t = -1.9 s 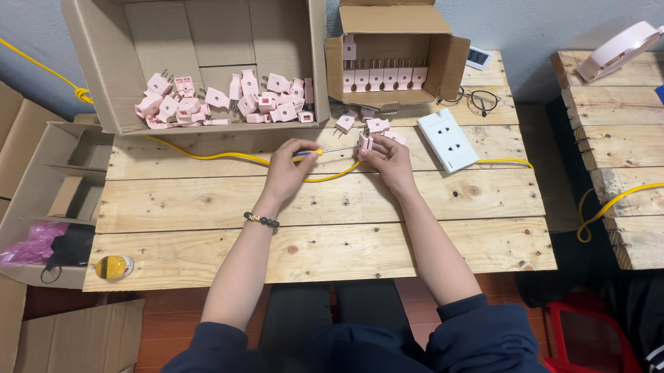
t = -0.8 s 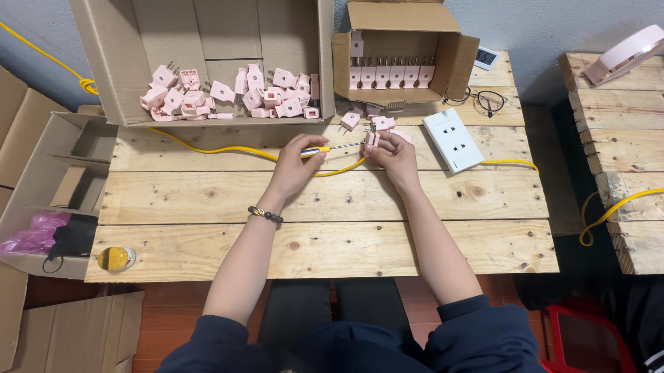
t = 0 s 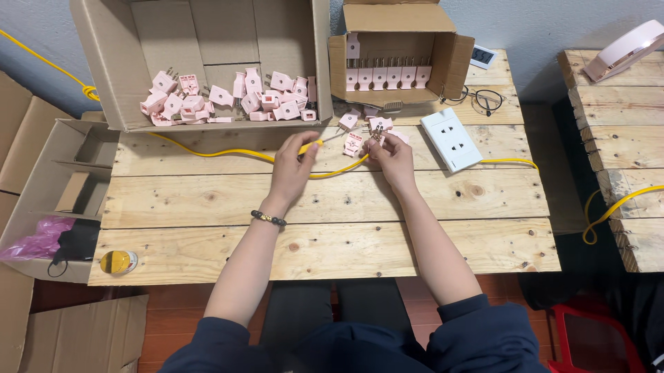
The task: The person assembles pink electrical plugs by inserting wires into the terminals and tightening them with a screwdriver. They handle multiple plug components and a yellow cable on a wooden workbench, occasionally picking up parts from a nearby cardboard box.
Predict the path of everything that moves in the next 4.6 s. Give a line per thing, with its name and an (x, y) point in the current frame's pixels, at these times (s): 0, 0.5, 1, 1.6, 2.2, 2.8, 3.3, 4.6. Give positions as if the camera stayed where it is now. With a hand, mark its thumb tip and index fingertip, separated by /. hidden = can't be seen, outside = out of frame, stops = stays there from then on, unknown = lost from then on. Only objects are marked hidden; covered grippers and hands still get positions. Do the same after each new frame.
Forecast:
yellow-handled screwdriver: (319, 143) (332, 176) (333, 177) (332, 177) (333, 187) (334, 185) (333, 169) (328, 153)
pink plug base half: (382, 140) (386, 136) (384, 145) (338, 145) stops
left hand: (316, 144)/(318, 133) (335, 165)/(332, 164) (336, 164)/(333, 164) (336, 164)/(332, 164) (337, 180)/(335, 176) (337, 179)/(335, 173) (341, 178)/(338, 151) (327, 158)/(330, 150)
right hand: (367, 140)/(373, 131) (376, 138)/(387, 126) (373, 148)/(396, 129) (362, 154)/(358, 143) (378, 132)/(373, 130) (372, 145)/(375, 132) (377, 140)/(379, 131) (377, 141)/(377, 137)

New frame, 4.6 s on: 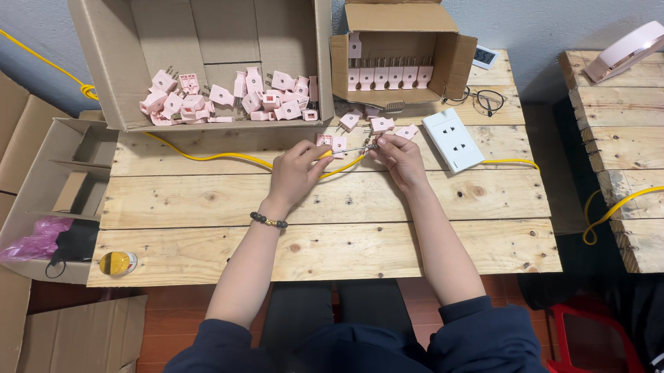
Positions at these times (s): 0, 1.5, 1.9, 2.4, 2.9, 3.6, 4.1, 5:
yellow-handled screwdriver: (330, 153) (340, 180) (334, 158) (331, 153) (328, 154) (330, 152) (346, 177) (346, 195)
left hand: (329, 158)/(332, 150) (337, 179)/(337, 175) (336, 164)/(338, 151) (328, 158)/(333, 150) (323, 161)/(330, 146) (326, 156)/(330, 147) (344, 182)/(342, 171) (342, 196)/(342, 192)
right hand: (379, 141)/(379, 137) (376, 139)/(373, 135) (379, 138)/(376, 135) (379, 139)/(374, 136) (375, 144)/(374, 140) (376, 142)/(375, 136) (377, 140)/(377, 136) (393, 134)/(396, 136)

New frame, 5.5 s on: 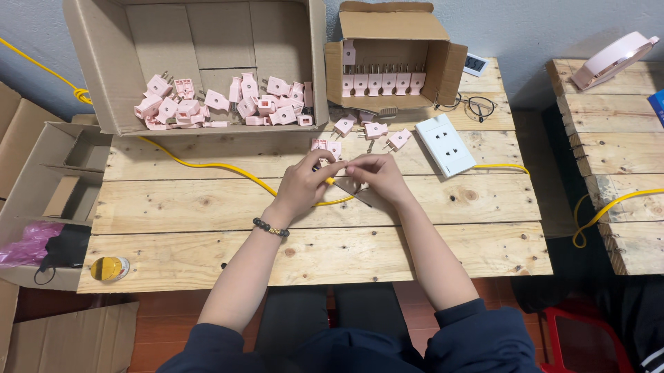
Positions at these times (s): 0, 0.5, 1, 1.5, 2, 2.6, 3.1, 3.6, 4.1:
yellow-handled screwdriver: (332, 181) (322, 175) (320, 174) (321, 174) (326, 174) (332, 182) (332, 181) (321, 157) (337, 160)
pink plug base half: (334, 149) (334, 149) (353, 151) (352, 151) (357, 158) (352, 169) (352, 172) (370, 155) (380, 145)
metal plug prong: (347, 164) (338, 161) (336, 159) (336, 160) (339, 159) (343, 166) (342, 168) (363, 149) (370, 138)
left hand: (332, 176)/(344, 165) (329, 161)/(333, 159) (326, 159)/(329, 158) (327, 161)/(329, 159) (328, 165)/(332, 162) (335, 169)/(339, 169) (332, 170)/(335, 171) (329, 161)/(318, 152) (335, 166)/(338, 158)
right hand: (346, 173)/(344, 166) (347, 172)/(345, 162) (349, 168)/(353, 159) (349, 162)/(352, 139) (354, 165)/(359, 153) (346, 176)/(346, 165) (347, 176)/(349, 170) (359, 156)/(363, 152) (373, 147)/(379, 143)

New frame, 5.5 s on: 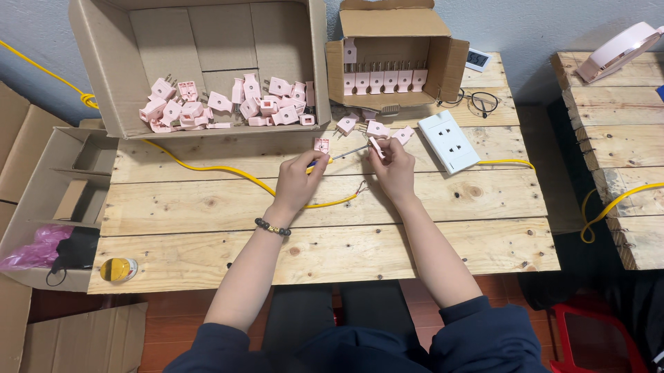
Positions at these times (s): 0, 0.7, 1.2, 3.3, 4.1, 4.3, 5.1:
yellow-handled screwdriver: (331, 161) (332, 161) (329, 156) (315, 155) (313, 153) stops
pink plug base half: (377, 148) (377, 147) (376, 147) (360, 160) stops
metal plug prong: (368, 140) (369, 140) (367, 140) (355, 146) stops
left hand: (326, 158)/(326, 160) (327, 160)/(326, 150) (324, 162)/(325, 148) (306, 150)/(308, 147) (304, 148)/(307, 147) (304, 148)/(307, 146) (301, 143)/(304, 143)

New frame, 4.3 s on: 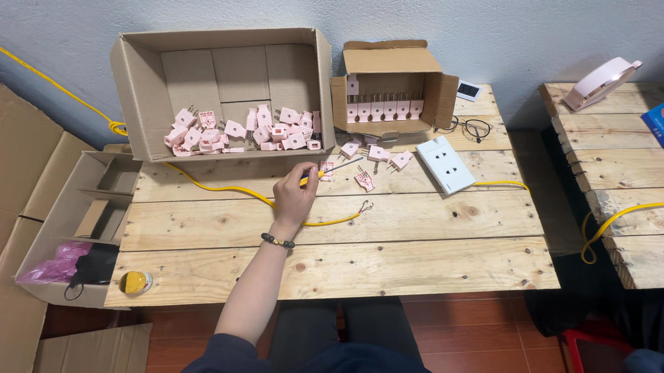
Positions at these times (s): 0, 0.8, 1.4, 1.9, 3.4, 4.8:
pink plug base half: (364, 181) (364, 181) (364, 181) hidden (361, 179) (349, 189)
metal plug prong: (360, 169) (360, 169) (360, 169) hidden (364, 171) (346, 180)
metal plug prong: (376, 168) (376, 168) (362, 173) (351, 177) (340, 177) (340, 183)
left hand: (313, 170)/(315, 168) (310, 165)/(313, 165) (315, 166)/(317, 166) (325, 167)/(328, 187) (328, 177)/(332, 174) (333, 187)/(340, 184)
right hand: (636, 274)/(630, 267) (467, 183)/(461, 179) (378, 172)/(375, 169) (353, 181)/(349, 177) (352, 186)/(355, 176) (345, 196)/(341, 192)

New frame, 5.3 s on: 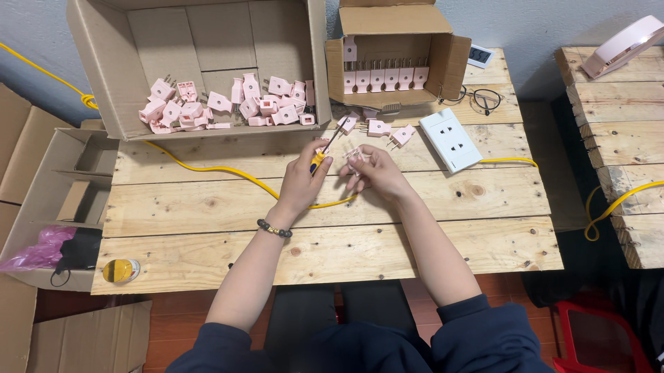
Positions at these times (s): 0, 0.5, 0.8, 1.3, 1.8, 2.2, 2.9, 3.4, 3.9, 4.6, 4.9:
yellow-handled screwdriver: (322, 154) (335, 151) (335, 158) (332, 156) (330, 156) (329, 159) (328, 161) (327, 158) (334, 179) stops
pink plug base half: (357, 157) (377, 138) (375, 138) (378, 141) (374, 145) (373, 146) (372, 146) (396, 136) (383, 136) (369, 146) (367, 146)
metal plug prong: (360, 141) (378, 125) (378, 126) (374, 133) (365, 136) (364, 136) (364, 136) (376, 130) (389, 124) (372, 133) (369, 133)
metal plug prong: (353, 143) (370, 126) (370, 127) (370, 136) (362, 140) (362, 139) (361, 139) (371, 131) (382, 123) (366, 134) (363, 135)
left hand: (329, 158)/(327, 145) (332, 159)/(329, 149) (332, 164)/(330, 157) (326, 161)/(325, 158) (327, 162)/(326, 155) (326, 160)/(322, 148) (325, 156)/(321, 152) (328, 164)/(323, 153) (328, 166)/(327, 160) (323, 162)/(322, 151) (315, 158)/(316, 156)
right hand: (347, 159)/(343, 160) (370, 138)/(371, 135) (371, 139)/(372, 134) (369, 142)/(372, 136) (367, 147)/(369, 142) (367, 148)/(370, 143) (366, 149)/(368, 143) (390, 133)/(392, 128) (379, 135)/(374, 132) (365, 145)/(359, 143) (363, 146)/(358, 143)

